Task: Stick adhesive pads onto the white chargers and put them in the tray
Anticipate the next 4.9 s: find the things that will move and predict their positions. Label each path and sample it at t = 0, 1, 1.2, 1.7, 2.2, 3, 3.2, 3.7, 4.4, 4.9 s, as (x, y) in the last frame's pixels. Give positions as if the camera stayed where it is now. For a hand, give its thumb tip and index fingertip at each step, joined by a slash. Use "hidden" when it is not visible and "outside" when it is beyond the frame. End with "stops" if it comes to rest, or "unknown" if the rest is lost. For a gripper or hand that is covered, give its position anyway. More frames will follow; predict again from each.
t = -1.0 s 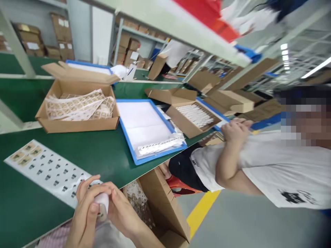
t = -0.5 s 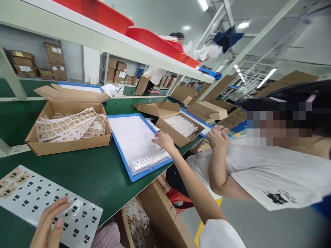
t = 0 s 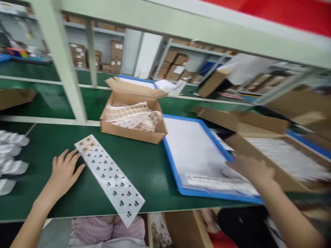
white charger: hidden hidden hidden hidden (4, 159) (135, 224) (133, 218) (135, 225) (134, 233) (134, 235)
tan 3M adhesive pad: hidden hidden hidden (85, 147) (111, 175) (161, 221) (151, 222) (148, 228) (141, 236) (140, 237)
left hand: (81, 162)/(80, 154) (86, 153)/(87, 143) (87, 152)/(87, 145) (88, 156)/(86, 143) (42, 160)/(38, 151) (152, 234)/(137, 208) (150, 230)/(135, 206) (148, 242)/(145, 214) outside/(145, 226) outside/(144, 227)
right hand: (214, 151)/(220, 155) (83, 150)/(85, 146) (83, 149)/(86, 144) (81, 150)/(83, 146) (113, 174)/(118, 182) (167, 223)/(167, 243) (161, 218)/(161, 238) (155, 224)/(156, 244) (148, 232)/outside (148, 234)/outside

